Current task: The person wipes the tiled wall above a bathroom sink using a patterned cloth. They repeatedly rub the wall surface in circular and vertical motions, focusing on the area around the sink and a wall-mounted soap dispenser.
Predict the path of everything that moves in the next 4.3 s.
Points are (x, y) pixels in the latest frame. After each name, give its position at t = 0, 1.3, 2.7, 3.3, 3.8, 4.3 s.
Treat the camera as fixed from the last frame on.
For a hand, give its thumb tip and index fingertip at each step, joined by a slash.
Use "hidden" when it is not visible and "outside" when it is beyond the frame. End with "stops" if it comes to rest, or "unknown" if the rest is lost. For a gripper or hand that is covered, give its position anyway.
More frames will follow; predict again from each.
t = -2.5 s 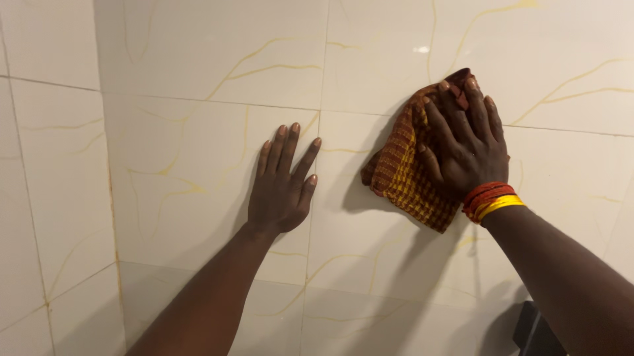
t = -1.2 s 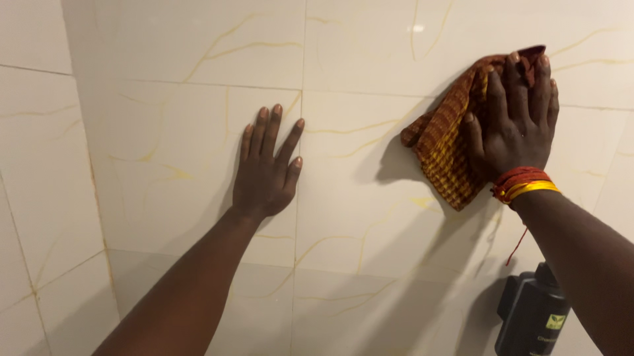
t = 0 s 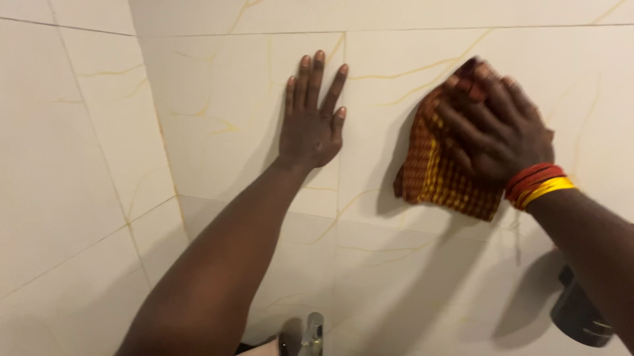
red and yellow checked cloth: (466, 146) (403, 210) (418, 210) (400, 253) (407, 263) (375, 172)
left hand: (341, 107)/(344, 66) (323, 194)/(326, 158) (316, 257)/(350, 212) (327, 282)/(353, 235) (321, 309)/(346, 252) (303, 249)/(316, 197)
right hand: (441, 146)/(436, 102) (387, 219)/(385, 177) (414, 210)/(397, 173) (390, 274)/(379, 221) (395, 272)/(379, 232) (378, 180)/(355, 138)

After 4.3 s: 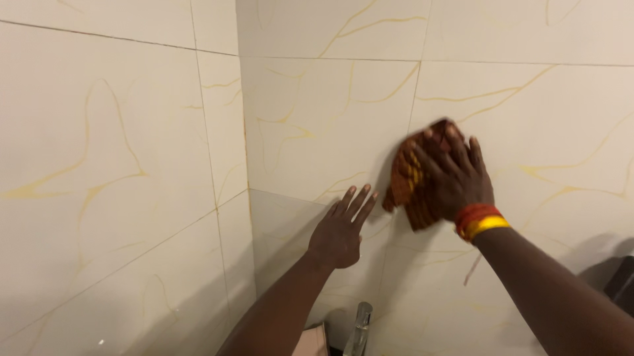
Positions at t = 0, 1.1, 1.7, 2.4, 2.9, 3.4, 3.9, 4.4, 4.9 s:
red and yellow checked cloth: (428, 176) (373, 234) (375, 151) (355, 241) (339, 135) (339, 162) (346, 207) (442, 99) (432, 166)
left hand: (357, 236)/(374, 193) (349, 240)/(366, 206) (363, 175)/(352, 142) (326, 264)/(329, 236) (309, 207)/(309, 173) (321, 202)/(312, 168) (329, 241)/(326, 213) (419, 140)/(416, 101) (411, 199)/(408, 166)
right hand: (429, 183)/(413, 145) (369, 245)/(361, 216) (355, 161)/(353, 127) (357, 248)/(337, 223) (336, 148)/(324, 114) (324, 172)/(323, 140) (350, 211)/(328, 186) (428, 104)/(425, 67) (421, 171)/(423, 138)

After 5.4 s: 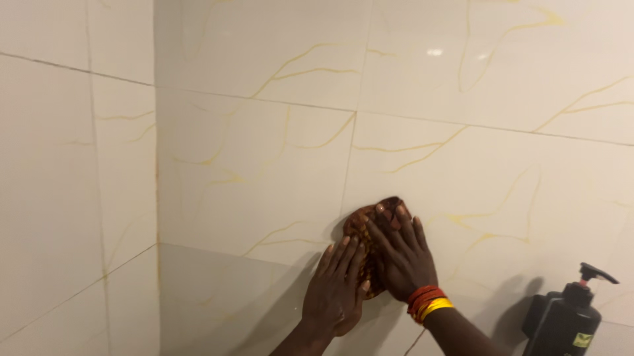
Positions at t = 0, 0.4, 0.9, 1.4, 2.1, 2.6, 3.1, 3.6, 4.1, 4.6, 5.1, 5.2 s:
red and yellow checked cloth: (379, 245) (453, 194) (449, 232) (456, 257) (518, 220) (491, 288) (499, 158) (452, 213) (422, 242) (450, 159) (392, 236) (380, 255)
left hand: (368, 278)/(359, 244) (430, 223)/(428, 185) (433, 267)/(422, 230) (446, 286)/(433, 248) (464, 246)/(487, 208) (448, 315)/(465, 282) (445, 200)/(464, 156) (409, 246)/(423, 209) (384, 280)/(395, 237) (404, 199)/(408, 156) (367, 279)/(354, 241) (359, 295)/(347, 256)
right hand: (376, 248)/(371, 215) (439, 194)/(443, 158) (437, 236)/(441, 203) (448, 258)/(452, 224) (500, 222)/(521, 192) (469, 295)/(490, 266) (484, 167)/(504, 128) (439, 220)/(450, 184) (419, 244)/(414, 211) (440, 164)/(446, 124) (385, 240)/(383, 206) (374, 258)/(371, 224)

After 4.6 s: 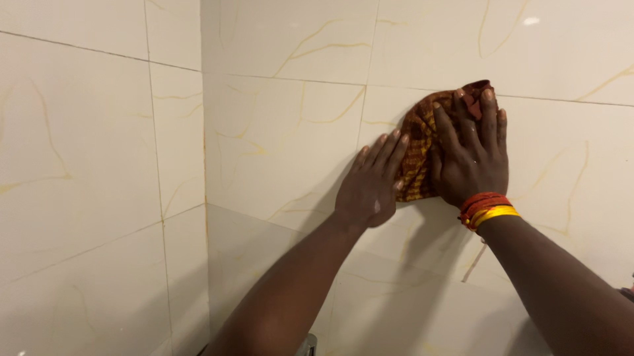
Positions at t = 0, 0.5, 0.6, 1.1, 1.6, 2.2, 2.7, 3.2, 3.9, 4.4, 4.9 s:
red and yellow checked cloth: (444, 143) (388, 220) (377, 238) (383, 188) (383, 126) (340, 212) (331, 146) (323, 125) (277, 206) (257, 153) (235, 171)
left hand: (398, 184)/(401, 141) (365, 261)/(354, 223) (356, 275)/(348, 237) (356, 225)/(352, 189) (359, 161)/(351, 131) (323, 245)/(318, 216) (316, 179)/(309, 155) (305, 159)/(298, 131) (262, 231)/(262, 214) (243, 176)/(242, 151) (230, 200)/(226, 180)
right hand: (432, 148)/(437, 107) (380, 223)/(378, 190) (369, 240)/(366, 206) (375, 193)/(368, 157) (373, 133)/(371, 97) (329, 215)/(322, 184) (319, 153)/(314, 118) (310, 132)/(305, 97) (265, 210)/(257, 181) (242, 157)/(237, 125) (222, 178)/(215, 146)

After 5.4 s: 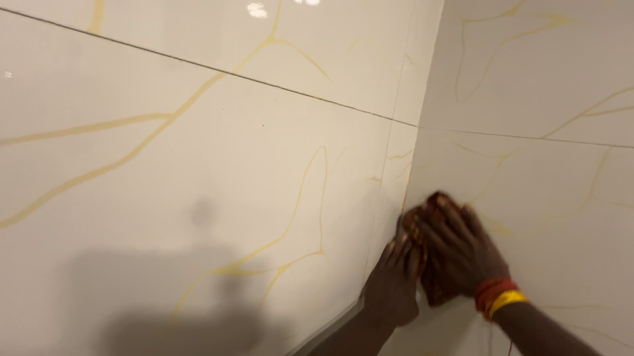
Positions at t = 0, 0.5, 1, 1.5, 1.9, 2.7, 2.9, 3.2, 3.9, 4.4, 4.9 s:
red and yellow checked cloth: (438, 247) (432, 188) (425, 283) (453, 215) (472, 182) (562, 236) outside outside outside outside outside
left hand: (412, 287)/(410, 248) (411, 237)/(407, 201) (412, 316)/(404, 279) (439, 254)/(424, 209) (449, 219)/(440, 181) (522, 281)/(524, 225) (598, 264)/(611, 194) outside outside outside outside
right hand: (424, 254)/(416, 214) (410, 199)/(408, 163) (413, 285)/(402, 247) (443, 225)/(430, 188) (449, 191)/(449, 153) (547, 242)/(545, 199) outside outside outside outside outside

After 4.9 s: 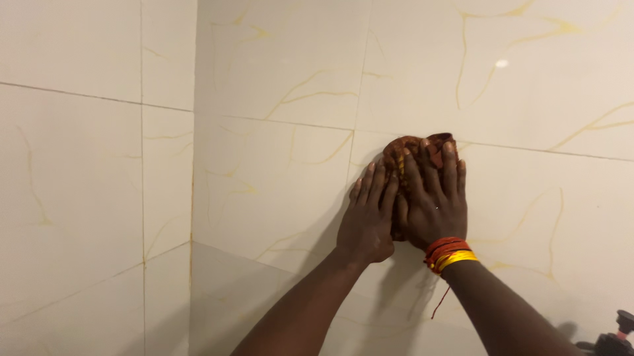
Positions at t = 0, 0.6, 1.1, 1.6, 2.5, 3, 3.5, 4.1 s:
red and yellow checked cloth: (419, 183) (407, 253) (472, 182) (490, 240) (577, 189) (547, 283) (527, 245) (518, 239)
left hand: (389, 231)/(391, 177) (381, 291)/(382, 243) (431, 230)/(439, 169) (433, 276)/(460, 224) (512, 221)/(537, 170) (505, 299)/(522, 259) (465, 291)/(494, 234) (464, 282)/(485, 238)
right hand: (399, 191)/(408, 150) (395, 261)/(398, 224) (447, 192)/(463, 150) (459, 245)/(491, 215) (532, 194)/(586, 162) (502, 284)/(530, 257) (500, 251)/(521, 206) (510, 255)/(514, 215)

